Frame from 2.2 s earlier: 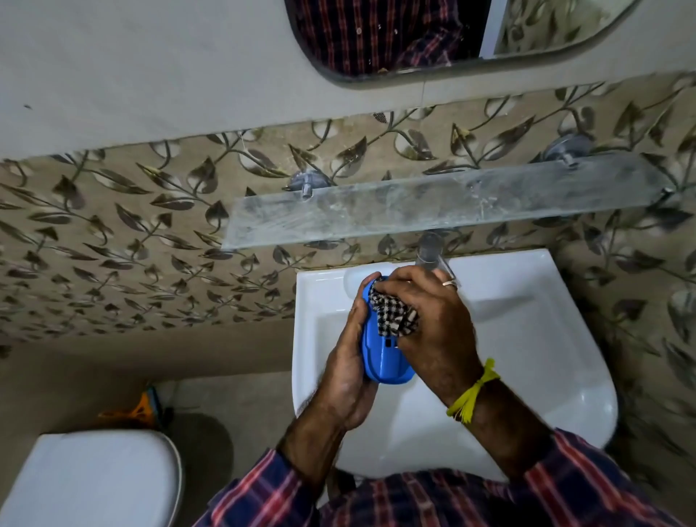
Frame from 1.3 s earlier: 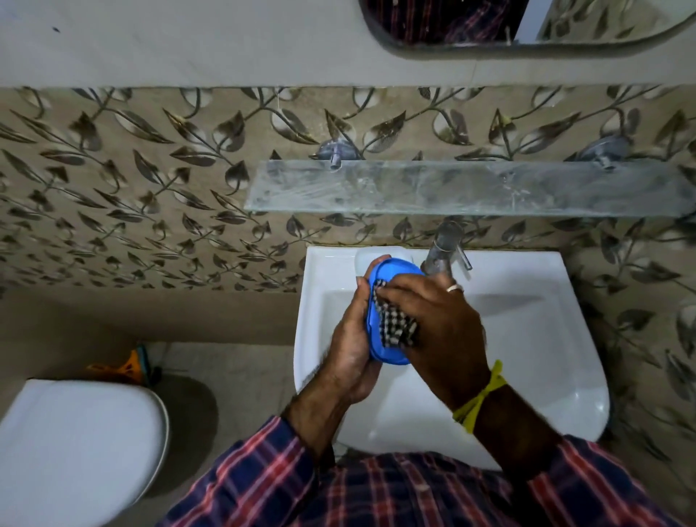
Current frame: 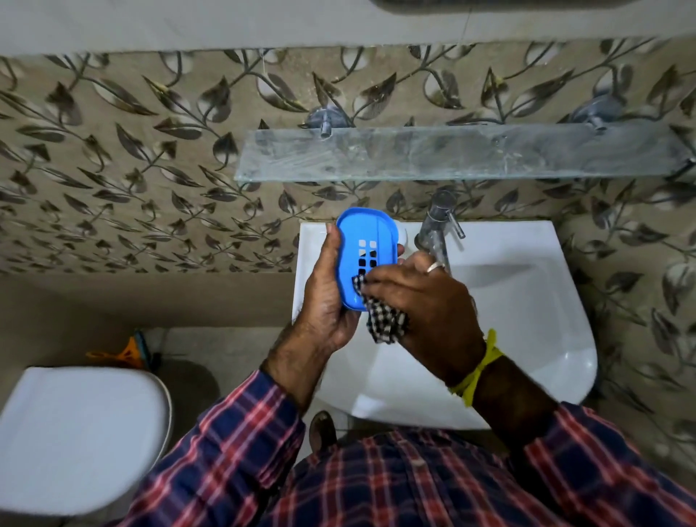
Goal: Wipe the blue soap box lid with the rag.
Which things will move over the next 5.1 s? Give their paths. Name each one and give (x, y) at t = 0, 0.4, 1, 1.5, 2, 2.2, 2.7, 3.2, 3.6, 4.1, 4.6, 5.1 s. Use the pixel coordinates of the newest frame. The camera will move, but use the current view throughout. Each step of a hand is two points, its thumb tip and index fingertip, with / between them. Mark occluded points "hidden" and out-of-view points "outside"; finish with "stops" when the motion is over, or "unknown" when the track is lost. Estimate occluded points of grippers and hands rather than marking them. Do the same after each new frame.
blue slotted soap box lid: (367, 259) (377, 273) (380, 289) (376, 270) (380, 259) (379, 253) (380, 258) (381, 263) (378, 258) (402, 285) (375, 268) (375, 274)
black and white checkered rag: (383, 315) (388, 289) (392, 273) (388, 272) (391, 273) (397, 277) (391, 309) (388, 320) (396, 292) (399, 279) (440, 313) (433, 296)
left hand: (333, 230)/(383, 250) (349, 241)/(373, 243) (359, 254)/(369, 242) (353, 247)/(360, 233) (354, 237)/(365, 233) (351, 231)/(361, 227) (353, 231)/(364, 227) (349, 239)/(363, 236) (348, 234)/(360, 232) (363, 261)/(376, 264) (342, 280)/(375, 272) (336, 270)/(342, 257)
right hand: (379, 296)/(369, 281) (396, 276)/(381, 258) (406, 268)/(389, 246) (403, 275)/(382, 251) (397, 277)/(383, 256) (402, 279)/(387, 262) (407, 308)/(389, 298) (402, 313)/(373, 301) (407, 302)/(392, 286) (401, 286)/(381, 256) (425, 278)/(430, 274) (417, 261)/(424, 261)

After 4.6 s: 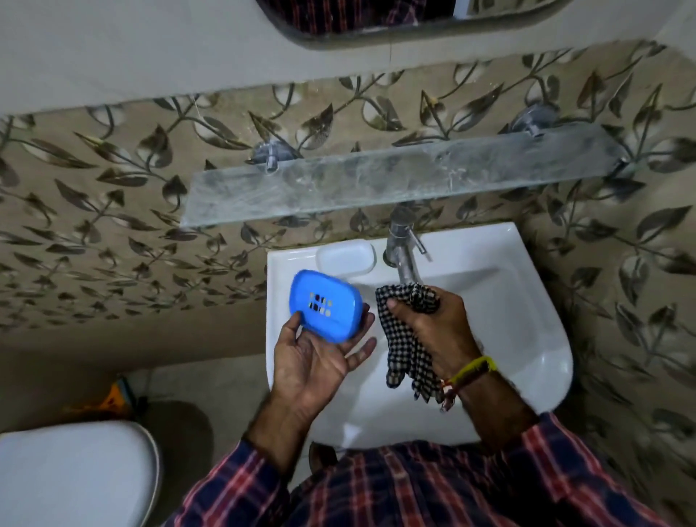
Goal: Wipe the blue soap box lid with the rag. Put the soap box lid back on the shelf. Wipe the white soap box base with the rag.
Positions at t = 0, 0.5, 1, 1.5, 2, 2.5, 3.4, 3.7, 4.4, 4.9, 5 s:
blue slotted soap box lid: (325, 305) (332, 306) (410, 339) (427, 320) (430, 339) (406, 317) (371, 173) stops
black and white checkered rag: (407, 335) (398, 318) (446, 330) (503, 342) (498, 337) (462, 307) (432, 296) (417, 309) (428, 297) (444, 304) (440, 306)
white soap box base: (346, 258) (346, 258) (346, 258) (346, 258) (346, 258) (346, 258) (346, 258) (346, 258) (345, 259) (370, 292) (378, 300)
left hand: (306, 311)/(340, 298) (303, 299)/(308, 285) (386, 366)/(368, 335) (417, 356)/(413, 309) (418, 370)/(409, 324) (393, 353)/(385, 290) (368, 206)/(345, 127) (345, 262)/(346, 246) (348, 282)/(320, 245) (335, 314)/(364, 290) (338, 319)/(372, 303)
right hand: (388, 301)/(393, 296) (378, 285)/(385, 283) (431, 296)/(439, 293) (492, 308)/(501, 304) (485, 307)/(491, 305) (439, 278)/(446, 279) (432, 272)/(432, 264) (414, 287)/(415, 276) (427, 277)/(431, 267) (446, 285)/(450, 273) (442, 285)/(447, 275)

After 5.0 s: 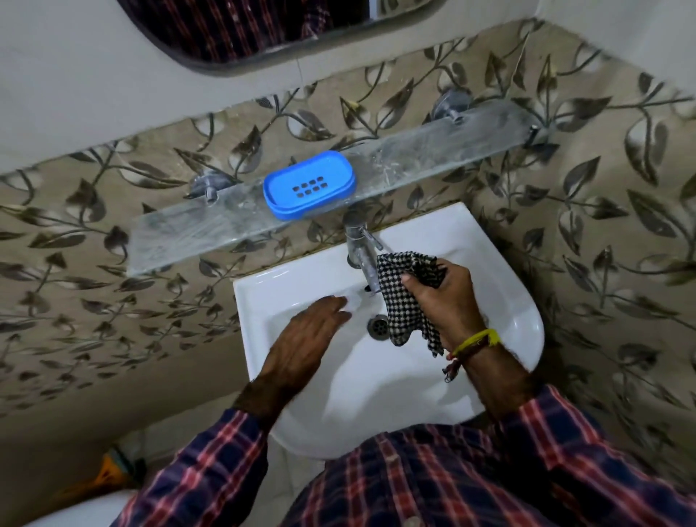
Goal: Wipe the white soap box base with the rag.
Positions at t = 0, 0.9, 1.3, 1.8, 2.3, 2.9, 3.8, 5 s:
black and white checkered rag: (406, 297) (392, 319) (385, 334) (386, 318) (377, 324) (378, 350) (356, 342) (375, 334)
white soap box base: (347, 304) (363, 312) (357, 320) (356, 310) (350, 297) (351, 298) (344, 298) (341, 308)
left hand: (312, 331)/(343, 309) (371, 297)/(361, 266) (350, 293)/(377, 283) (345, 286)/(366, 267) (331, 276)/(365, 261) (332, 271)/(351, 264) (320, 272)/(338, 263) (315, 279)/(345, 275)
right hand: (402, 276)/(405, 266) (364, 290)/(367, 286) (357, 304)/(352, 296) (358, 286)/(354, 279) (345, 298)/(342, 289) (344, 332)/(343, 333) (364, 346)/(342, 347) (346, 315)/(342, 309)

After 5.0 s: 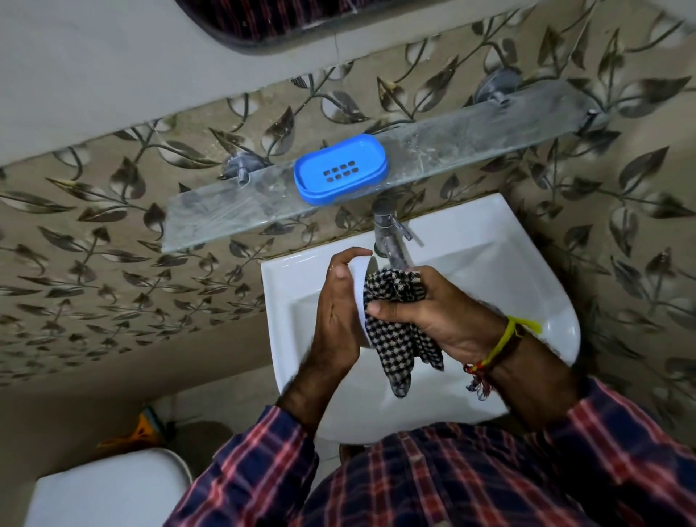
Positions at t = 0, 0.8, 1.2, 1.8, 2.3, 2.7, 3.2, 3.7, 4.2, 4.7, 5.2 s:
black and white checkered rag: (398, 326) (387, 340) (373, 335) (402, 325) (386, 331) (402, 319) (350, 315) (350, 311) (355, 339) (364, 346) (349, 330)
white soap box base: (365, 298) (357, 284) (346, 284) (362, 308) (354, 296) (341, 311) (358, 311) (360, 323) (352, 304) (350, 301) (341, 300)
left hand: (340, 267)/(371, 264) (327, 232)/(359, 253) (320, 230)/(348, 248) (371, 311)/(360, 264) (342, 288)/(365, 277) (282, 262)/(346, 268) (320, 271)/(371, 273) (324, 280)/(373, 283) (310, 269)/(364, 275) (309, 261)/(356, 265) (298, 266)/(355, 272)
right hand: (370, 305)/(366, 298) (356, 319)/(355, 322) (351, 349)/(358, 338) (361, 296)/(356, 291) (354, 297)/(356, 296) (383, 292)/(379, 282) (350, 347)/(330, 291) (352, 322)/(337, 301) (360, 337)/(326, 320) (371, 336)/(349, 337) (348, 327)/(333, 310)

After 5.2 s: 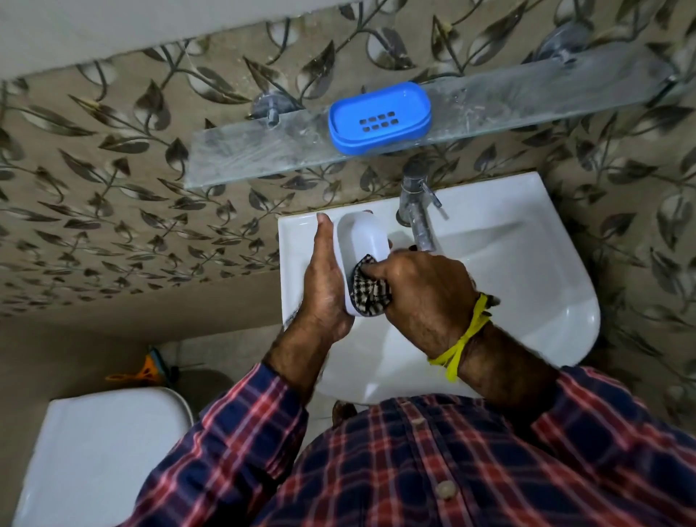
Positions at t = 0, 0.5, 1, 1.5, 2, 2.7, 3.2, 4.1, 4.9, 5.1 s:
black and white checkered rag: (370, 289) (363, 266) (368, 273) (379, 300) (412, 234) (370, 256) (377, 260) (358, 273) (360, 277) (351, 282)
white soap box base: (363, 259) (373, 284) (361, 261) (363, 257) (375, 252) (341, 255) (336, 262) (324, 261) (316, 276) (308, 276)
left hand: (322, 219)/(381, 231) (341, 228)/(387, 238) (323, 214)/(373, 231) (366, 207)/(377, 213) (369, 244)/(376, 235) (344, 246)/(350, 241) (327, 255)/(336, 240) (323, 264)/(334, 244) (306, 277)/(312, 262) (316, 272)/(315, 261)
right hand: (369, 285)/(354, 267) (371, 263)/(355, 247) (378, 276)/(357, 257) (383, 305)/(355, 296) (406, 234)/(396, 196) (383, 258)/(354, 220) (384, 269)/(357, 220) (363, 277)/(336, 236) (376, 277)/(342, 238) (362, 278)/(340, 250)

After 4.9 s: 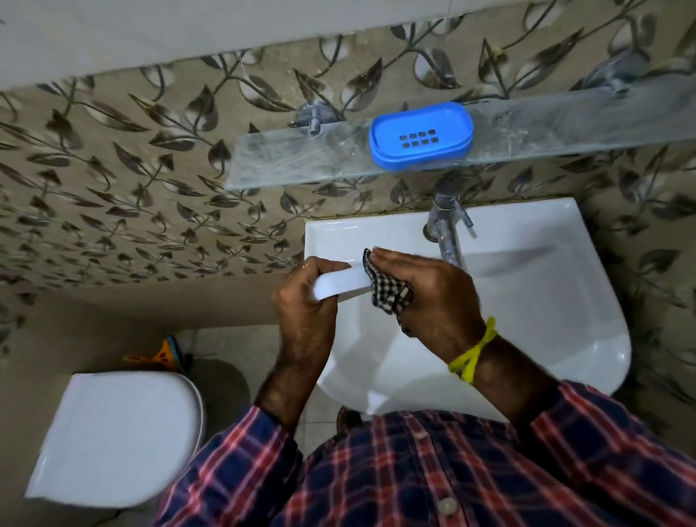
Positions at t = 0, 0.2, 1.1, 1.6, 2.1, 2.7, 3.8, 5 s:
black and white checkered rag: (387, 289) (378, 294) (388, 276) (372, 286) (384, 279) (367, 296) (402, 264) (374, 281)
white soap box base: (343, 284) (335, 283) (346, 275) (347, 268) (345, 274) (336, 276) (351, 270) (371, 299)
left hand: (333, 283)/(340, 269) (343, 279)/(343, 269) (351, 266)/(345, 273) (356, 263)/(363, 260) (348, 270)/(351, 260) (337, 278)/(345, 265) (328, 265)/(326, 268) (337, 249)/(364, 241)
right hand: (403, 291)/(373, 249) (388, 290)/(370, 260) (396, 286)/(369, 235) (382, 277)/(356, 248) (388, 285)/(368, 234) (378, 300)/(353, 256) (406, 266)/(394, 219) (384, 277)/(365, 249)

